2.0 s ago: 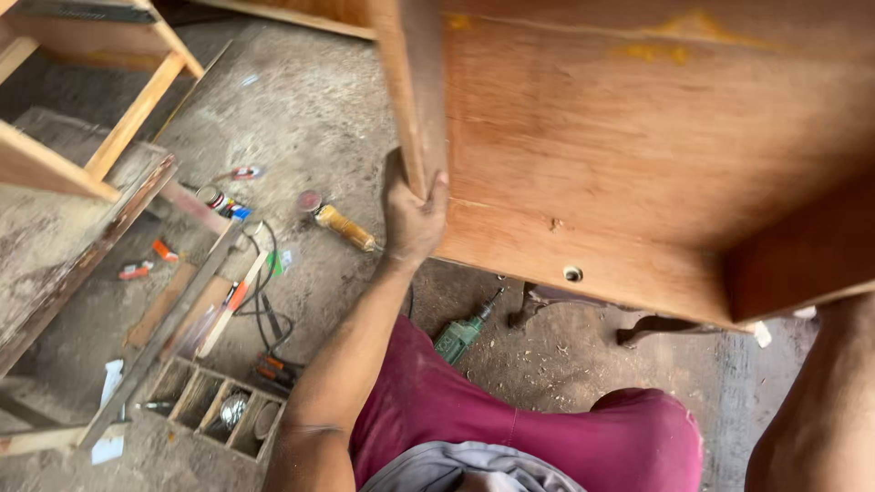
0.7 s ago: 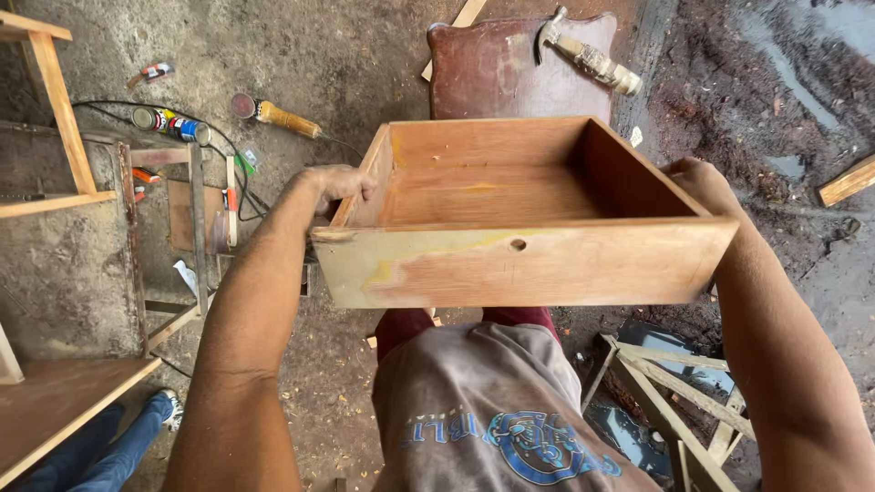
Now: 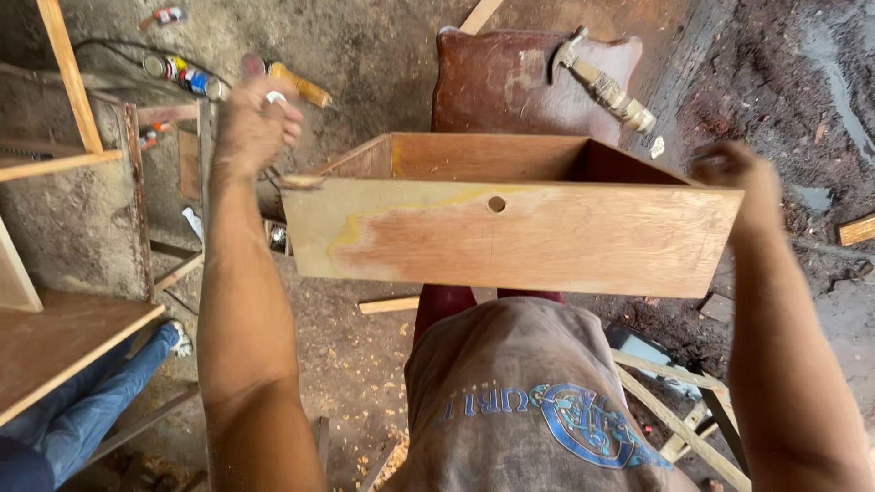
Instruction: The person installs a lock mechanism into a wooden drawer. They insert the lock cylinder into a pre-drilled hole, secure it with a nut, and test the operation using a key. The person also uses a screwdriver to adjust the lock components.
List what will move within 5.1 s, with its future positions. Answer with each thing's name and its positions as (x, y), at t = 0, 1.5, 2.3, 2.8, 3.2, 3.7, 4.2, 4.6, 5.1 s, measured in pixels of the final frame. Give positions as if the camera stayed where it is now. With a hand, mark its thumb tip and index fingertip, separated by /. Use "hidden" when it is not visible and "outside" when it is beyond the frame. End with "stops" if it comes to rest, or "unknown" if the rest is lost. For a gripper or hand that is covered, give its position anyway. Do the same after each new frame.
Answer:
wooden-handled metal file: hidden hidden outside outside (338, 152) (405, 160) (408, 132) (413, 136) (370, 106)
silver lock cylinder: (275, 98) (361, 215) outside hidden hidden hidden hidden hidden hidden
black-headed keys on a ring: hidden hidden outside outside (41, 322) (174, 115) (187, 124) (186, 118) (184, 113)
silver hex nut: hidden (393, 166) hidden hidden (185, 189) stops
left hand: (285, 106)/(296, 103) (349, 221)/(360, 214) outside/(247, 488) outside (69, 335)/(81, 330) (178, 129)/(167, 129) (193, 137)/(175, 139) (187, 131)/(170, 141) (185, 127)/(169, 135)
right hand: (695, 168)/(696, 157) (360, 172)/(356, 172) outside outside (322, 177)/(312, 123) (416, 120)/(410, 95) (434, 81)/(423, 118) (448, 85)/(437, 128) (398, 37)/(392, 91)

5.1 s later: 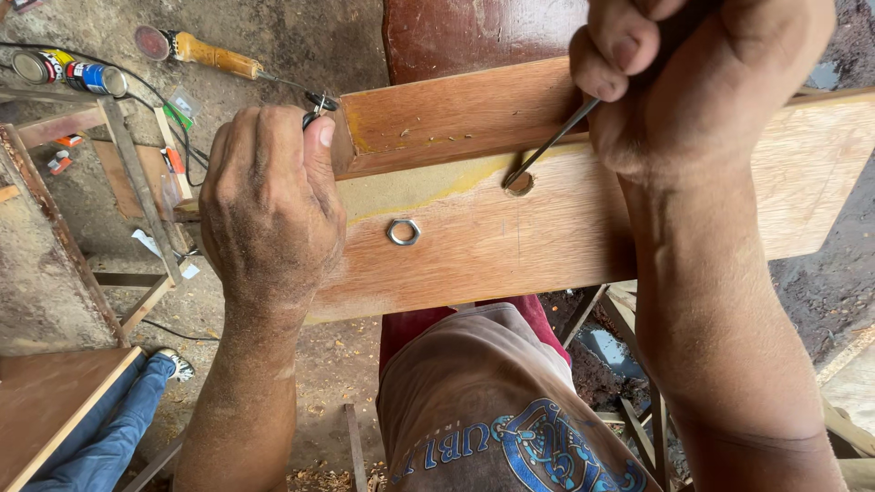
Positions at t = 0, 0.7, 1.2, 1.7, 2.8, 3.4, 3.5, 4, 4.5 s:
wooden-handled metal file: (629, 71) (676, 102) (734, 177) (441, 154) (453, 148) (410, 102) (469, 101) (381, 168) (490, 122)
black-headed keys on a ring: (319, 107) (313, 114) (304, 121) (279, 124) (277, 128) hidden hidden hidden hidden
left hand: (324, 130)/(303, 143) (326, 128)/(305, 147) (310, 140)/(291, 152) (289, 145)/(265, 148) (267, 145)/(247, 121) (259, 141)/(243, 128) (264, 143)/(248, 127) (272, 145)/(257, 121) (263, 138)/(255, 113)
right hand: outside/(687, 47) (799, 4)/(743, 72) (802, 30)/(770, 71) (399, 76)/(429, 98) (434, 67)/(469, 127) (395, 39)/(449, 119) outside/(489, 77) (338, 138)/(368, 104) (464, 21)/outside

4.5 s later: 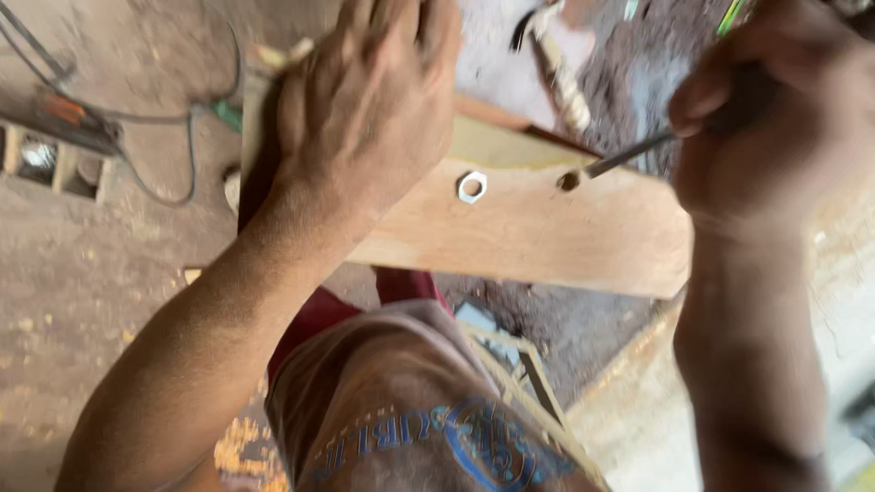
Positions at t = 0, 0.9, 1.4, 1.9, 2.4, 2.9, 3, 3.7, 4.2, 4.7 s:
wooden-handled metal file: (711, 116) (823, 167) (817, 127) (829, 121) outside outside outside hidden hidden hidden
silver lock cylinder: hidden hidden hidden hidden hidden hidden hidden (122, 454) (109, 347) (331, 248)
black-headed keys on a ring: hidden (483, 7) (492, 5) (499, 7) (500, 8) (354, 13) (241, 163) (108, 452) (118, 339) (445, 239)
left hand: (418, 35)/(427, 5) (480, 28)/(455, 33) (483, 27)/(459, 36) (493, 29)/(466, 28) (495, 39)/(470, 40) (326, 93)/(316, 100) (251, 195)/(251, 183) (118, 456)/(139, 436) (131, 362)/(134, 346) (336, 252)/(361, 223)
right hand: (767, 32)/(775, 22) outside/(869, 137) (849, 122)/(830, 97) (863, 100)/(839, 81) outside outside outside unknown

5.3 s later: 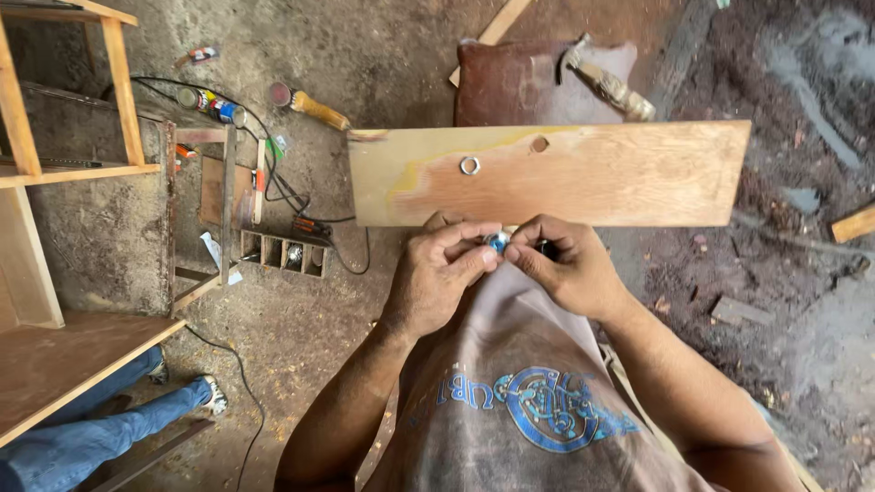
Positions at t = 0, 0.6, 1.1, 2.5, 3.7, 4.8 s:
silver lock cylinder: (496, 242) (508, 213) (503, 202) (509, 206) (500, 219) (489, 209)
black-headed keys on a ring: (545, 249) (550, 240) hidden hidden (538, 215) (545, 207)
left hand: (494, 259)/(497, 234) (491, 222)/(497, 211) (484, 215)/(486, 205) (509, 214)/(498, 172) (494, 225)/(491, 185) (478, 224)/(473, 210)
right hand: (514, 255)/(515, 253) (516, 228)/(524, 224) (526, 207)/(504, 205) (535, 203)/(516, 215) (515, 226)/(510, 221) (502, 230)/(509, 207)

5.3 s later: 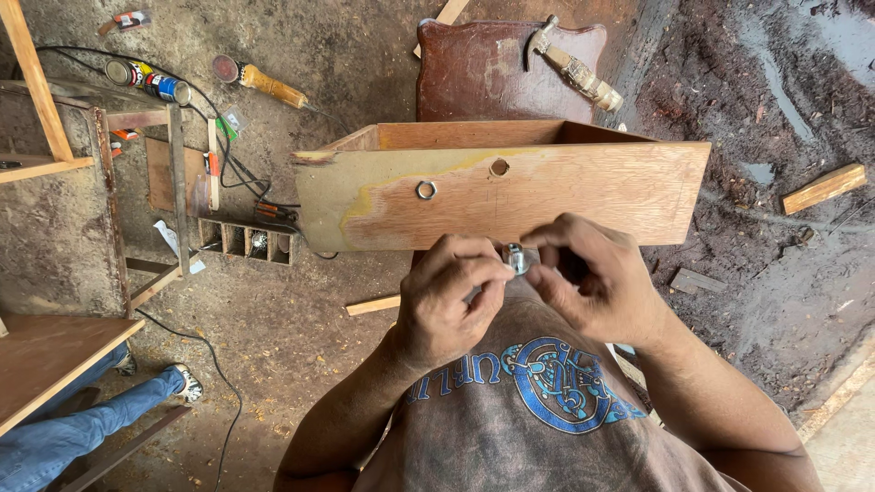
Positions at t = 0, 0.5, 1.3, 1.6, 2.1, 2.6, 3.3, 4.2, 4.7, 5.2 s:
silver lock cylinder: (517, 258) (513, 207) (511, 191) (512, 191) (511, 186) (510, 190) (513, 194) (500, 200) (508, 200) (514, 225)
black-headed keys on a ring: hidden hidden hidden (557, 209) (556, 204) (550, 218) (554, 220) (564, 219) (537, 231) (544, 243)
left hand: (503, 269)/(500, 269) (504, 212)/(504, 200) (504, 200)/(502, 187) (504, 196)/(502, 182) (503, 202)/(499, 189) (504, 199)/(501, 181) (505, 189)/(504, 172) (493, 203)/(487, 189) (503, 218)/(492, 204) (511, 242)/(510, 218)
right hand: (534, 269)/(532, 249) (540, 221)/(523, 198) (520, 204)/(526, 196) (519, 201)/(527, 193) (519, 202)/(524, 193) (519, 211)/(525, 200) (523, 215)/(525, 217) (543, 226)/(558, 211) (513, 231)/(530, 218) (513, 251)/(534, 227)

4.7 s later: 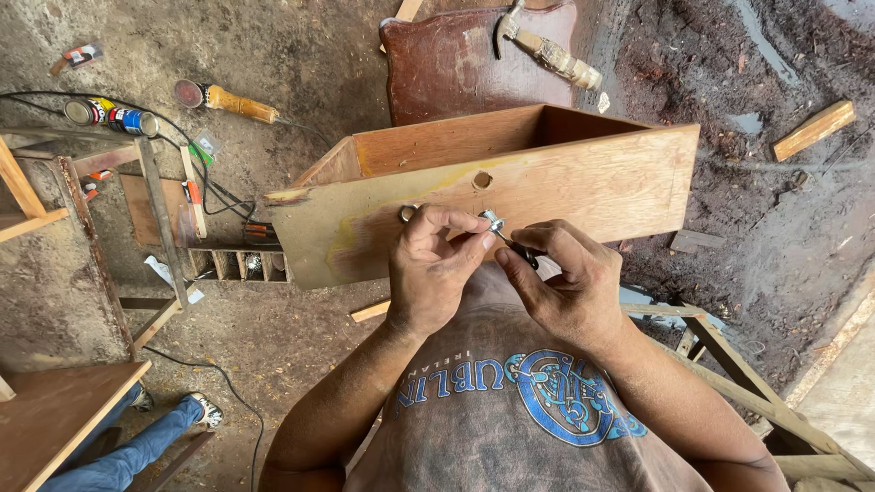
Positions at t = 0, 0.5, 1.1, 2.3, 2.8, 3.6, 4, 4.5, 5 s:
silver lock cylinder: (491, 221) (500, 251) (497, 262) (507, 274) (511, 275) (522, 281) stops
black-headed keys on a ring: (525, 253) (533, 269) (532, 279) (536, 293) (537, 288) (544, 286) (543, 285) (547, 290) (549, 290)
left hand: (488, 240)/(474, 228) (499, 268)/(494, 245) (491, 281)/(496, 256) (499, 291)/(505, 258) (503, 295)/(506, 272) (516, 296)/(517, 276) (509, 295)/(512, 267) (511, 295)/(508, 261) (508, 287)/(517, 263)
right hand: (500, 255)/(515, 240) (501, 280)/(520, 254) (536, 296)/(534, 269) (531, 301)/(535, 282) (531, 302)/(539, 283) (548, 295)/(549, 281) (538, 299)/(546, 276) (539, 305)/(550, 281) (542, 305)/(554, 280)

